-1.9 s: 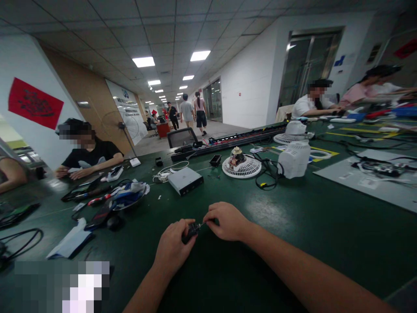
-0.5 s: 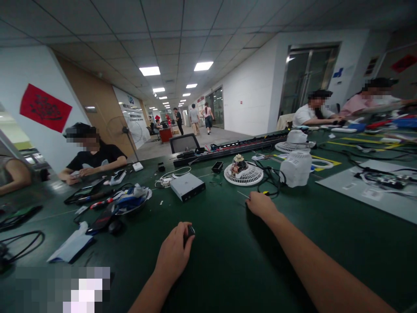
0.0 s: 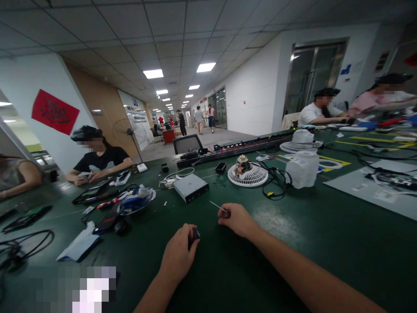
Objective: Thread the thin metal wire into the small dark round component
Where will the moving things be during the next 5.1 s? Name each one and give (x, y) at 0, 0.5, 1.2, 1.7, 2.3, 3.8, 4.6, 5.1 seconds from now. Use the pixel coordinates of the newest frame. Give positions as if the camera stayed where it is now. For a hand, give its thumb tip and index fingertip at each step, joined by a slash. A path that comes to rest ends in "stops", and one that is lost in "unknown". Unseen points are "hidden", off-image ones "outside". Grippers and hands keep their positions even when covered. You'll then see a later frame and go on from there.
dark cylindrical component: (194, 236) (194, 237) (198, 240) (197, 241) (198, 244) (195, 239) (192, 235) (193, 232)
thin metal pick with dark handle: (222, 209) (223, 209) (208, 225) (208, 229) (211, 223) (213, 231) (219, 217) (214, 216)
small dark round cap: hidden (220, 224) (205, 233) hidden hidden hidden (212, 225) (208, 226)
left hand: (195, 239)/(194, 239) (196, 241)/(194, 240) (202, 243)/(195, 243) (202, 244)/(194, 246) (203, 247)/(194, 251) (196, 241)/(192, 244) (194, 238)/(190, 239) (195, 234)/(191, 237)
right hand: (221, 222)/(220, 218) (221, 219)/(220, 216) (207, 234)/(203, 231) (205, 236)/(205, 235) (205, 239)/(208, 235) (213, 233)/(211, 233) (217, 219)/(219, 220) (212, 221)/(211, 222)

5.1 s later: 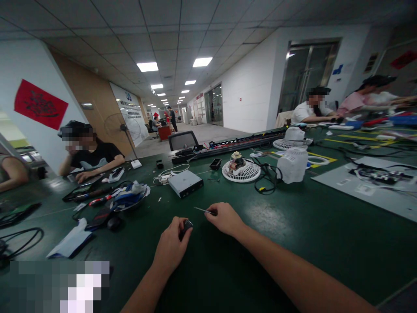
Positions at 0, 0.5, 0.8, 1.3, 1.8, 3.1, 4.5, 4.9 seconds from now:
thin metal pick with dark handle: (207, 211) (203, 216) (202, 217) (202, 219) (203, 213) (206, 223) (200, 215) (205, 214)
left hand: (189, 228)/(185, 231) (194, 235)/(186, 237) (194, 236)/(185, 240) (195, 237)/(186, 243) (194, 237)/(186, 242) (191, 235)/(185, 238) (187, 232)/(184, 231) (189, 233)/(185, 234)
right hand: (205, 215)/(204, 217) (199, 220)/(196, 220) (198, 226)/(196, 223) (196, 228)/(200, 226) (197, 229)/(201, 226) (209, 223)/(206, 225) (199, 217)/(197, 215) (199, 223)/(197, 220)

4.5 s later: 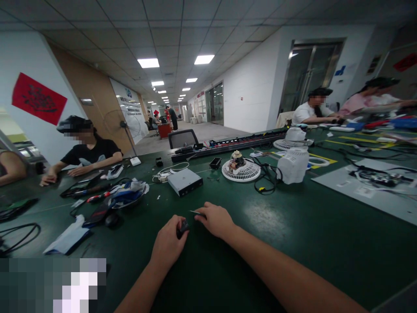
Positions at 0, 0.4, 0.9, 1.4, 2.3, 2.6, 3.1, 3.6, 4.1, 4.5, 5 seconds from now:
thin metal pick with dark handle: (199, 214) (204, 213) (204, 213) (205, 214) (203, 222) (202, 225) (202, 222) (203, 224) (204, 217) (207, 214) (220, 192)
left hand: (185, 230)/(183, 229) (187, 232)/(183, 232) (192, 236)/(186, 241) (193, 238)/(186, 243) (190, 233)/(185, 235) (188, 233)/(184, 235) (189, 233)/(184, 235) (190, 234)/(185, 236) stops
right hand: (198, 215)/(196, 213) (198, 222)/(196, 219) (196, 229)/(198, 225) (196, 232)/(200, 228) (205, 223)/(200, 221) (205, 228)/(200, 228) (205, 224)/(200, 223) (205, 227)/(200, 227) (198, 223)/(202, 230) (205, 227)/(208, 218) (220, 196)/(218, 201)

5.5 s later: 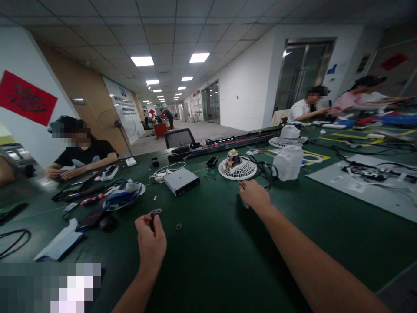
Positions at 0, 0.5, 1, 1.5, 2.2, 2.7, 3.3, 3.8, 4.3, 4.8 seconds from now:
dark cylindrical component: (155, 217) (161, 226) (180, 227) (187, 229) (186, 229) stops
thin metal pick with dark handle: (241, 183) (175, 219) (205, 209) (202, 212) (197, 221) (200, 217) stops
small dark round cap: (179, 227) (187, 225) (195, 222) hidden hidden hidden hidden hidden hidden hidden
left hand: (158, 216)/(153, 218) (164, 226)/(159, 222) (182, 231)/(185, 219) (189, 234)/(190, 223) (189, 233)/(192, 224) (189, 233)/(190, 222) (186, 232)/(189, 221) (188, 232)/(190, 221) (189, 235)/(191, 226) (189, 235)/(192, 226)
right hand: (239, 187)/(239, 187) (172, 239)/(177, 226) (196, 218)/(194, 218) (196, 224)/(193, 222) (196, 224)/(194, 224) (195, 224)/(193, 225) (195, 224)/(194, 226) (196, 225)/(195, 227) (193, 229)/(194, 227) (191, 228)/(193, 227)

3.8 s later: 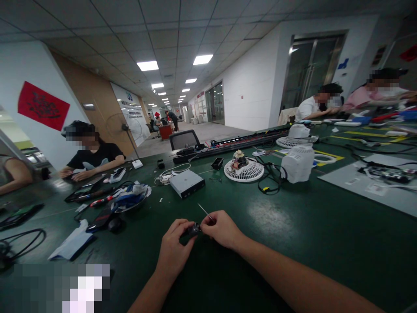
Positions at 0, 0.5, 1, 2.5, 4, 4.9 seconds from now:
thin metal pick with dark handle: (208, 215) (206, 216) (206, 217) (203, 224) (212, 210) (206, 228)
right hand: (202, 228)/(201, 230) (199, 232)/(200, 230) (197, 231)/(199, 230) (212, 220)/(202, 222) (210, 216)/(209, 215) (206, 234)/(191, 231)

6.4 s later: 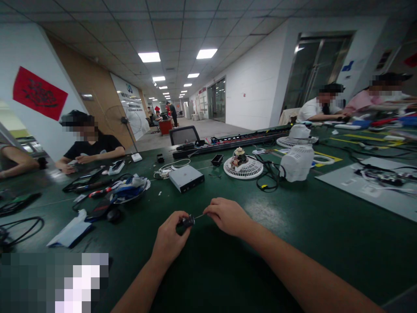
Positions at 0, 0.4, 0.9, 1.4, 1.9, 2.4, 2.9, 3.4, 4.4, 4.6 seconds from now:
dark cylindrical component: (186, 223) (188, 225) (185, 224) (188, 227) (187, 225) (187, 224) (190, 228) stops
thin metal pick with dark handle: (204, 215) (204, 218) (206, 212) (205, 216) (208, 214) (210, 204) (205, 213) (203, 219) stops
left hand: (189, 227)/(190, 218) (189, 228)/(191, 220) (189, 227)/(189, 219) (190, 229)/(193, 223) (189, 227)/(190, 221) (188, 227)/(190, 221) (191, 232)/(195, 227) stops
right hand: (210, 214)/(204, 215) (208, 217)/(203, 218) (212, 213)/(208, 213) (209, 216)/(207, 217) (211, 215)/(209, 215) (211, 210)/(211, 212) (196, 225)/(200, 229) (199, 224)/(196, 225) (200, 227)/(201, 225) (199, 228)/(197, 225)

